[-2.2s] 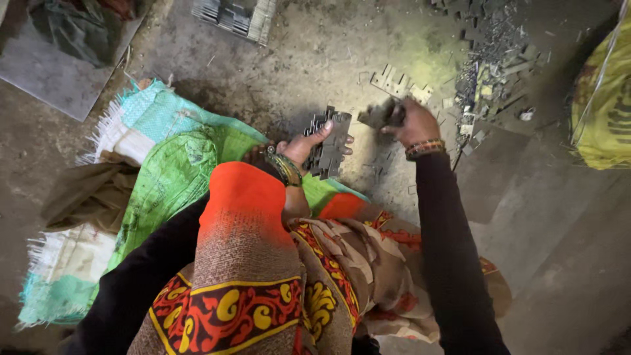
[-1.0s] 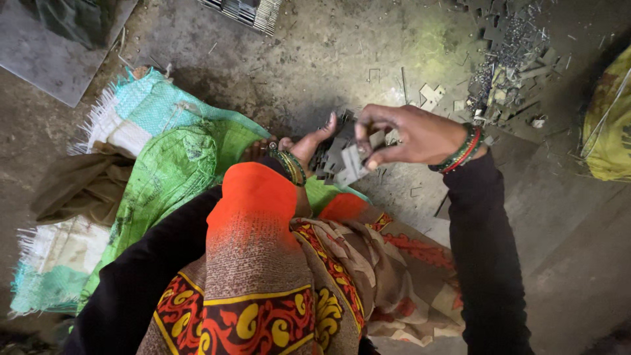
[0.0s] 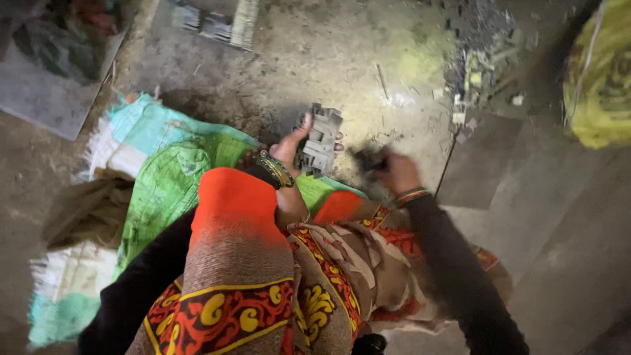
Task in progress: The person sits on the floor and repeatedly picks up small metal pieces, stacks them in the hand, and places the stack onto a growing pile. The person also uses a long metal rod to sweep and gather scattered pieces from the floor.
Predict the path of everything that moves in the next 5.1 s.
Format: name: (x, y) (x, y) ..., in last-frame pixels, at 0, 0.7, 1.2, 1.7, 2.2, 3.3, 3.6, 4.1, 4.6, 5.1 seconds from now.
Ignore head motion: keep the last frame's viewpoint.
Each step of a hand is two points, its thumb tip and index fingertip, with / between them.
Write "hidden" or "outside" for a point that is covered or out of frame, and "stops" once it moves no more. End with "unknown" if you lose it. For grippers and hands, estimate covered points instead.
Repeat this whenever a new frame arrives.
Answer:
stack of notched metal plates: (321, 141) (267, 106) (251, 102) (273, 103) (347, 102) (336, 118) (339, 113) outside outside hidden
left hand: (307, 115)/(333, 126) (231, 80)/(276, 84) (209, 80)/(262, 82) (254, 80)/(284, 78) (330, 85)/(332, 91) (325, 135)/(328, 93) (328, 133)/(328, 91) outside outside outside
right hand: (378, 169)/(385, 149) (330, 134)/(338, 124) (297, 116)/(301, 102) (440, 87)/(453, 84) (337, 124)/(366, 91) (327, 131)/(364, 99) (330, 129)/(362, 94) outside outside outside

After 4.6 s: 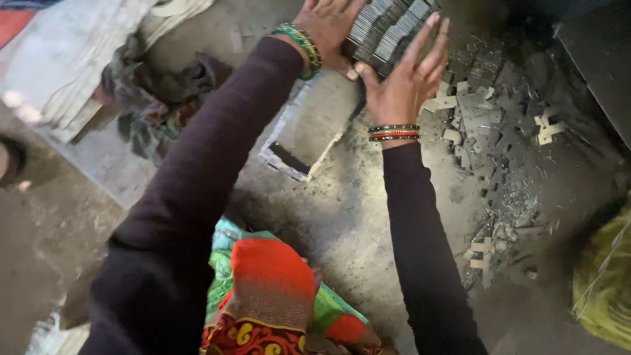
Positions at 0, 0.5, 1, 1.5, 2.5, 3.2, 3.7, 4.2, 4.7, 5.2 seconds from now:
left hand: (350, 79)/outside (336, 84)/outside (376, 261)/(410, 234) (358, 282)/(379, 261) (344, 214)/(358, 215) (343, 228)/(358, 234) (337, 224)/(346, 220) (350, 238)/(365, 239) (355, 244)/(363, 237) (357, 237)/(358, 222)
right hand: (356, 66)/(428, 24) (429, 99)/(459, 90) (469, 134)/(483, 130) (516, 118)/(515, 109) (405, 193)/(428, 193) (381, 205)/(409, 190) (389, 217)/(378, 194) (402, 192)/(384, 175) (382, 187)/(371, 178) (393, 207)/(382, 188)

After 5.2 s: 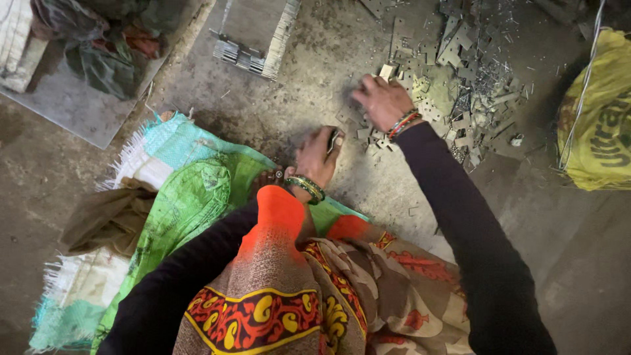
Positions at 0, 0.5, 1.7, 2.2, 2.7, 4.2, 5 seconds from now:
stack of notched metal plates: (332, 141) (321, 167) (324, 179) (322, 172) (325, 156) (328, 166) (323, 163)
left hand: (339, 146)/(338, 132) (316, 156)/(323, 159) (334, 162)/(342, 168) (329, 151)/(341, 156) (326, 154)/(334, 156) (293, 145)/(312, 154) (318, 138)/(340, 147)
right hand: (371, 115)/(355, 98) (356, 124)/(347, 122) (408, 166)/(413, 159) (399, 142)/(422, 134) (388, 155)/(400, 138) (391, 112)/(380, 103) (364, 142)/(372, 133)

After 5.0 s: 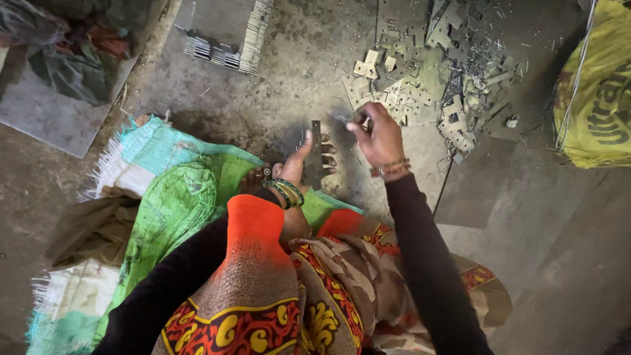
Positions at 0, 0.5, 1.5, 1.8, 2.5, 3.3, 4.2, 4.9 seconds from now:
left hand: (306, 131)/(330, 138) (314, 139)/(333, 145) (315, 137)/(336, 146) (319, 139)/(337, 147) (319, 141)/(337, 147) (302, 137)/(318, 142) (311, 136)/(322, 144) (310, 135)/(336, 144)
right hand: (355, 131)/(363, 122) (413, 147)/(413, 128) (382, 143)/(379, 132) (404, 134)/(402, 130) (411, 87)/(421, 86) (375, 93)/(370, 71) (351, 92)/(369, 88) (392, 150)/(399, 135)

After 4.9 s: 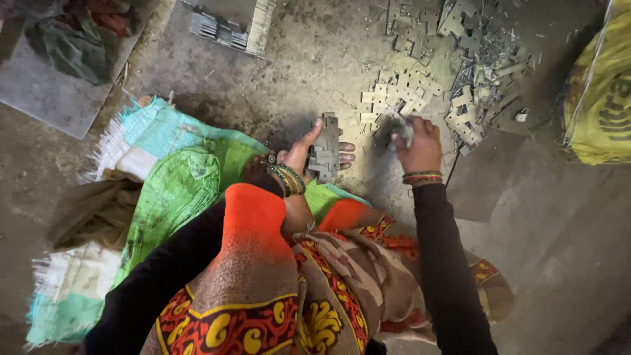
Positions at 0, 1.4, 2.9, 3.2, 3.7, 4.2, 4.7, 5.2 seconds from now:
left hand: (316, 121)/(342, 132) (324, 125)/(338, 139) (325, 132)/(322, 145) (318, 123)/(328, 134) (320, 122)/(331, 127) (312, 122)/(326, 130) (313, 126)/(332, 130) (314, 123)/(343, 134)
right hand: (398, 140)/(406, 125) (404, 112)/(416, 100) (354, 148)/(367, 129) (378, 145)/(383, 133) (407, 138)/(414, 129) (383, 118)/(413, 106) (406, 109)/(417, 90) (421, 108)/(437, 85)

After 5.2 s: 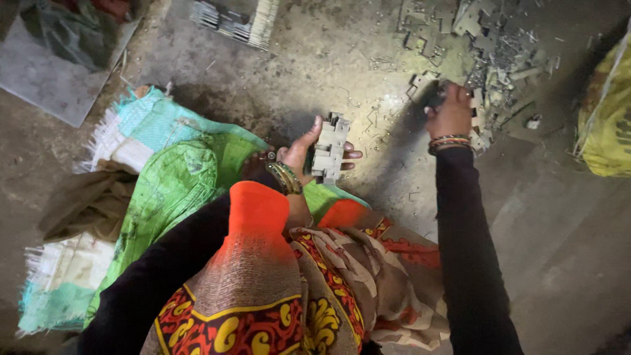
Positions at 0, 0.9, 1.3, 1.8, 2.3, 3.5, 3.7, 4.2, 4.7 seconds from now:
stack of notched metal plates: (329, 148) (330, 144) (327, 144) (332, 154) (331, 144) (327, 139) (323, 140) (323, 151) (326, 185)
left hand: (318, 119)/(347, 131) (333, 129)/(343, 132) (326, 135)/(326, 139) (322, 132)/(330, 142) (323, 130)/(325, 133) (322, 119)/(335, 125) (320, 121)/(336, 129) (317, 141)/(320, 145) (313, 172)/(314, 177)
right hand: (430, 108)/(448, 84) (421, 124)/(433, 115) (407, 61)/(423, 36) (416, 66)/(433, 36) (394, 88)/(403, 72) (375, 149)/(381, 145) (385, 133)/(396, 130) (395, 97)/(393, 92) (514, 7)/(536, 22)

